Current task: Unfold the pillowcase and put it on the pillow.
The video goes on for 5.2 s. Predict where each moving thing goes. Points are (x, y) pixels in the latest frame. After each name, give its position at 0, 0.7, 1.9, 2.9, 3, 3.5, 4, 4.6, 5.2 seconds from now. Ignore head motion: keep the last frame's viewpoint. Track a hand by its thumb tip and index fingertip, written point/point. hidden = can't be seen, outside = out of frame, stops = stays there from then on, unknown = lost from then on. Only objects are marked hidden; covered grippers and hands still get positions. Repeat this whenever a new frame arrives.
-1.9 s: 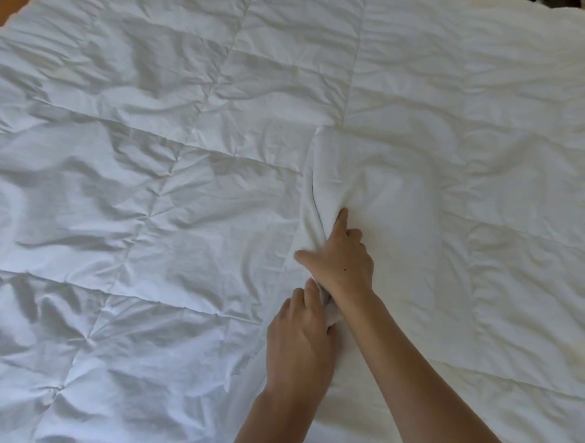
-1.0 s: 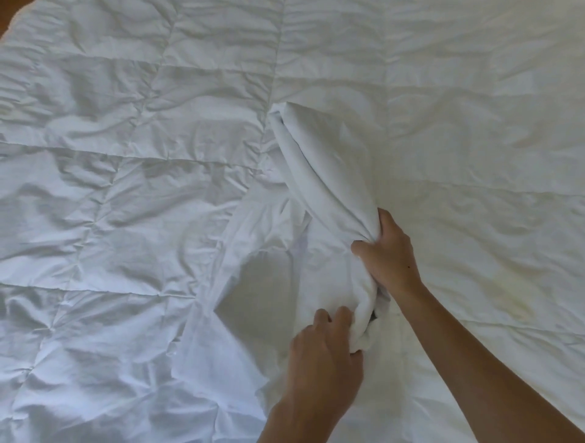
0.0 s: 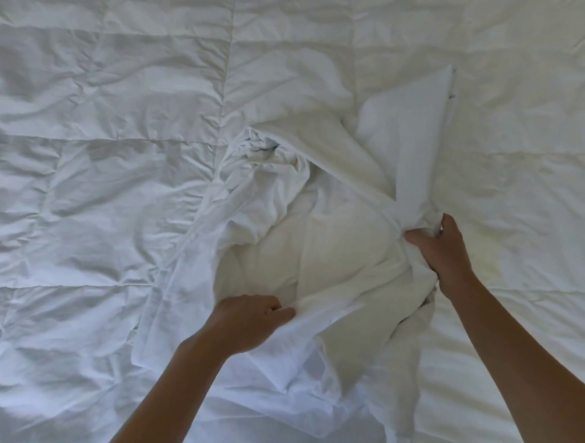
white fabric bedding cover: (302, 256) (313, 261) (304, 248) (296, 241) (294, 242) (305, 246) (320, 249) (304, 253) (311, 251)
left hand: (294, 306)/(275, 326) (189, 325)/(187, 323) (234, 393)/(258, 342) (325, 402)/(322, 350) (358, 414)/(363, 359) (366, 332)/(370, 329) (408, 338)/(393, 311) (199, 336)/(203, 317) (195, 220)/(193, 212)
right hand: (401, 230)/(420, 219) (417, 244)/(450, 222) (365, 378)/(383, 337) (435, 423)/(421, 388) (435, 418)/(428, 390) (488, 357)/(478, 320) (462, 304)/(454, 299) (456, 231)/(461, 239) (444, 263)/(443, 277)

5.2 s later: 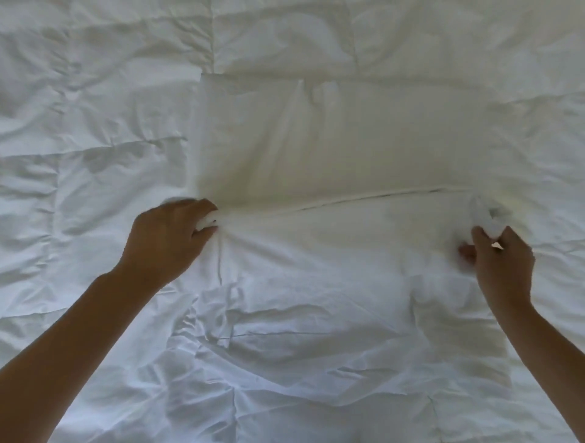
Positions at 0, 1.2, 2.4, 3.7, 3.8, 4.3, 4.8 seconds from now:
white fabric bedding cover: (338, 237) (342, 144) (342, 274) (330, 325) (334, 320) (331, 271) (313, 228)
left hand: (214, 223)/(209, 215) (286, 63)/(268, 13) outside outside/(195, 422) (220, 438)/(201, 397) (257, 324)/(233, 298) (293, 290)/(297, 270)
right hand: (476, 229)/(475, 243) (402, 95)/(442, 60) outside outside outside outside (233, 217)/(261, 166)

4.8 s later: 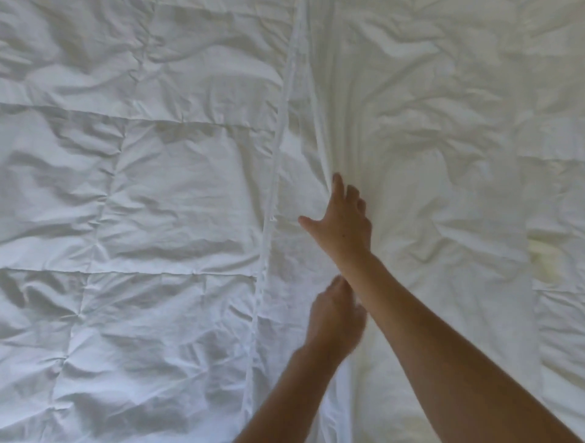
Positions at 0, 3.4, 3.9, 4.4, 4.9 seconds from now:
white fabric bedding cover: (402, 237) (419, 319) (409, 288) (401, 260) (406, 242)
right hand: (303, 213)/(340, 171) outside (471, 343)/(479, 305) (401, 303)/(401, 282) (418, 312)/(425, 327)

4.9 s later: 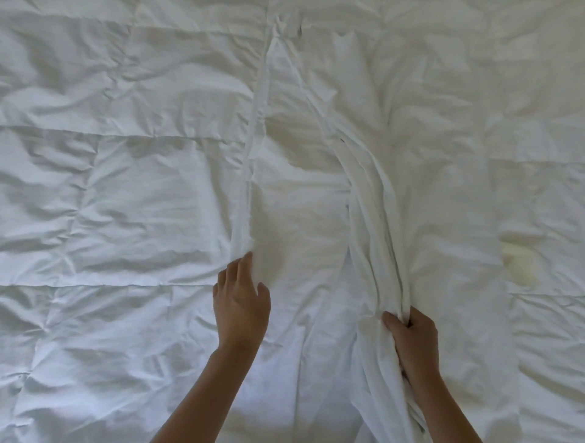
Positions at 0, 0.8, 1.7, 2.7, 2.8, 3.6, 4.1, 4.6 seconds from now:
white fabric bedding cover: (370, 247) (364, 231) (323, 246) (363, 256) (363, 259) (388, 257) (388, 257) (411, 342)
left hand: (258, 288)/(248, 254) (366, 335)/(386, 300) (403, 391)/(331, 336) outside/(489, 441) outside/(513, 435) outside outside outside
right hand: (386, 318)/(393, 333) (361, 249)/(367, 234) (410, 277)/(405, 267) outside outside outside outside/(381, 431) outside/(283, 415)

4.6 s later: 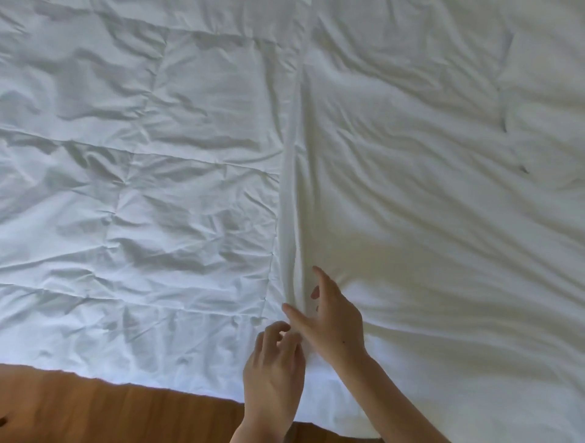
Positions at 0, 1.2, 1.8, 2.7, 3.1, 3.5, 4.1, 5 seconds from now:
white fabric bedding cover: (430, 219) outside outside outside outside outside outside outside
left hand: (292, 357)/(298, 347) outside unknown
right hand: (285, 302)/(311, 264) outside outside outside outside outside unknown

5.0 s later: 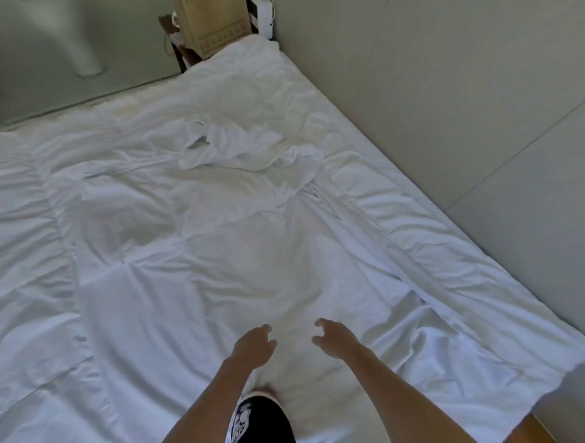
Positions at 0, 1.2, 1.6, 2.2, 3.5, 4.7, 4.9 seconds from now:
white fabric bedding cover: (247, 265) (376, 310) (364, 326) (346, 359) (270, 354) (276, 343) (279, 344)
left hand: (273, 335)/(268, 325) (511, 372)/(486, 374) (485, 396)/(490, 401) (456, 420)/(470, 434) outside (391, 388)/(398, 416) (389, 387)/(399, 415)
right hand: (314, 337)/(316, 322) (514, 388)/(515, 391) (544, 430)/(530, 414) (506, 401)/(516, 420) (390, 394)/(412, 408) (404, 357)/(411, 386) (403, 354)/(413, 383)

